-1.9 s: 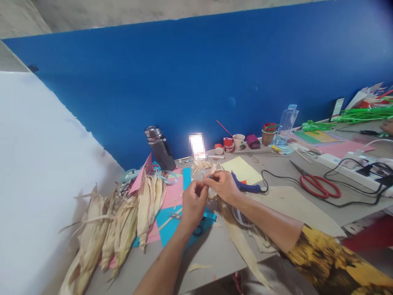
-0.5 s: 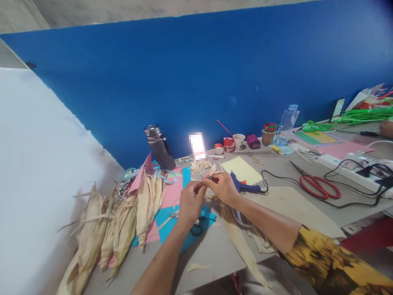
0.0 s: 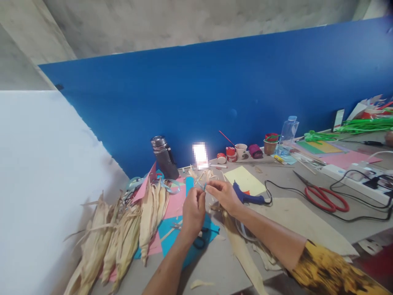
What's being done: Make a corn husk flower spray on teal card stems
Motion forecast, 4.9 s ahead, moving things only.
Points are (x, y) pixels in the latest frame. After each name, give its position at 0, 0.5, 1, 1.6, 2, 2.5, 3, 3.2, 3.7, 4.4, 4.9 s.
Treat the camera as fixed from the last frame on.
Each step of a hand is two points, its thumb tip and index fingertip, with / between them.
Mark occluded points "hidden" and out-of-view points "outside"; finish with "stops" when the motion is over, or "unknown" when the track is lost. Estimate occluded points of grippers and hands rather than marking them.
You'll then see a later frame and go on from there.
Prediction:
left hand: (204, 193)/(204, 196) (205, 196)/(208, 198) (207, 194)/(208, 199) (201, 189)/(201, 191) (203, 191)/(206, 191) (202, 189)/(203, 190) (206, 192)/(206, 193) (203, 190)/(203, 192) (203, 190)/(202, 191) (212, 200)/(213, 202) (210, 197)/(209, 198)
right hand: (206, 187)/(205, 189) (204, 192)/(205, 189) (205, 190)/(208, 188) (204, 191)/(204, 187) (203, 196)/(207, 198) (206, 192)/(208, 193) (204, 196)/(205, 198) (205, 190)/(206, 196) (206, 192)/(207, 193) (211, 199)/(211, 200) (207, 191)/(212, 196)

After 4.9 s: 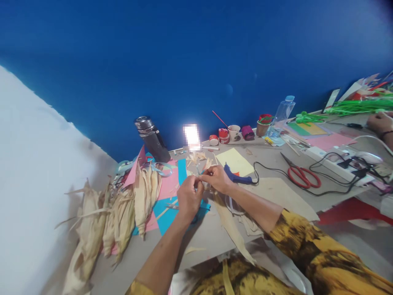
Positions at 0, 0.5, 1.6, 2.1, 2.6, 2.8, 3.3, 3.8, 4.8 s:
corn husk flower spray on teal stems: (200, 170) (201, 173) (204, 167) (203, 169) (205, 163) (205, 165) (208, 164) (209, 160) (195, 166)
left hand: (201, 182)/(201, 182) (202, 184)/(205, 189) (202, 181)/(203, 186) (201, 185)/(206, 193) (199, 179)/(206, 187) (200, 189)/(207, 194) (200, 186)/(201, 188) (199, 179)/(204, 185) (202, 180)/(206, 183)
right hand: (198, 177)/(203, 181) (202, 181)/(205, 183) (201, 172)/(205, 175) (203, 176)/(206, 178) (202, 172)/(206, 175) (204, 173)/(204, 176) (204, 169)/(208, 173) (205, 168)/(207, 170) (198, 177)/(200, 178)

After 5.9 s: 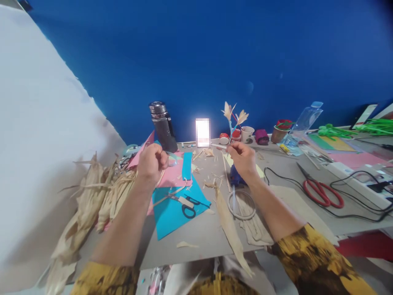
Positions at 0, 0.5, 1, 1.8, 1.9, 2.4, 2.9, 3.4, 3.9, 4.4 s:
corn husk flower spray on teal stems: (233, 128) (237, 126) (231, 129) (227, 140) (229, 140) (221, 142) (226, 143) (228, 150) (233, 146) (229, 147)
single corn husk flower: (208, 153) (208, 153) (212, 152) (212, 148) (214, 148) (208, 155) (205, 159) (207, 162) (210, 165) (209, 168)
left hand: (162, 150)/(159, 154) (193, 166)/(194, 164) (210, 153)/(210, 154) (204, 152)/(204, 143) (205, 156)/(202, 152) (212, 162)/(208, 162) (203, 163)/(203, 165) (203, 164)/(204, 165) (205, 166)/(207, 168) (206, 168)/(207, 167)
right hand: (229, 148)/(227, 151) (232, 145)/(231, 148) (231, 146)/(229, 150) (216, 154)/(218, 160) (217, 154)/(218, 158) (214, 161)/(213, 165) (213, 161)/(213, 161) (211, 162)/(212, 166) (213, 164)/(214, 167) (210, 163)/(215, 168)

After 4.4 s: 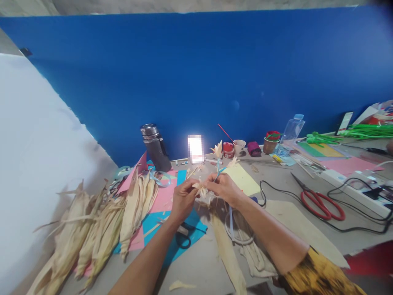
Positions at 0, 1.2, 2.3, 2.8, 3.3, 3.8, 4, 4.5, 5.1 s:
corn husk flower spray on teal stems: (220, 165) (222, 162) (203, 170) (204, 170) (205, 170) (172, 164) (168, 165) (200, 171) (198, 169)
single corn husk flower: (201, 188) (193, 179) (188, 179) (189, 178) (190, 176) (163, 168) (164, 172) (188, 177) (190, 178)
left hand: (199, 188)/(201, 187) (199, 182)/(197, 183) (200, 180)/(199, 184) (200, 181)/(200, 186) (201, 183)/(202, 187) (174, 171)/(175, 173) (178, 172)/(179, 176) (199, 182)/(197, 183) (199, 183)/(195, 183)
right hand: (202, 183)/(209, 187) (208, 177)/(209, 172) (199, 189)/(195, 181) (199, 189)/(195, 176) (201, 188)/(196, 177) (201, 190)/(196, 188) (202, 189)/(196, 190) (198, 189)/(195, 189) (198, 194)/(200, 199)

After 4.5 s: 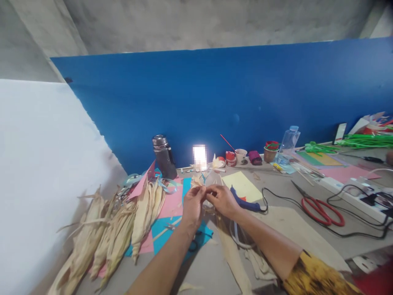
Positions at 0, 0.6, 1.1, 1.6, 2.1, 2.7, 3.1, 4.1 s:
corn husk flower spray on teal stems: (206, 178) (203, 176) (205, 178) (205, 177) (207, 179) (214, 176) (222, 165) (207, 181)
single corn husk flower: (196, 182) (197, 183) (196, 184) (195, 183) (195, 184) (177, 178) (175, 184) (194, 194)
left hand: (206, 187)/(203, 189) (205, 188)/(202, 189) (205, 188)/(202, 189) (204, 188)/(201, 190) (204, 189)/(203, 192) (188, 180)/(185, 182) (185, 188)/(181, 189) (199, 197)/(196, 203)
right hand: (205, 194)/(201, 195) (204, 199)/(206, 204) (205, 200)/(205, 205) (205, 202)/(205, 207) (206, 204)/(205, 208) (213, 193)/(214, 198) (220, 183)/(220, 187) (209, 193)/(207, 193)

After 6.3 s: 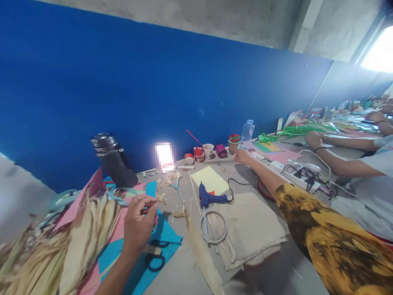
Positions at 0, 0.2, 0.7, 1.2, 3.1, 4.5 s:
left hand: (157, 202)/(157, 203) (156, 203)/(156, 203) (157, 204)/(157, 204) (157, 204)/(159, 205) (155, 200)/(152, 202) (178, 214)/(180, 213)

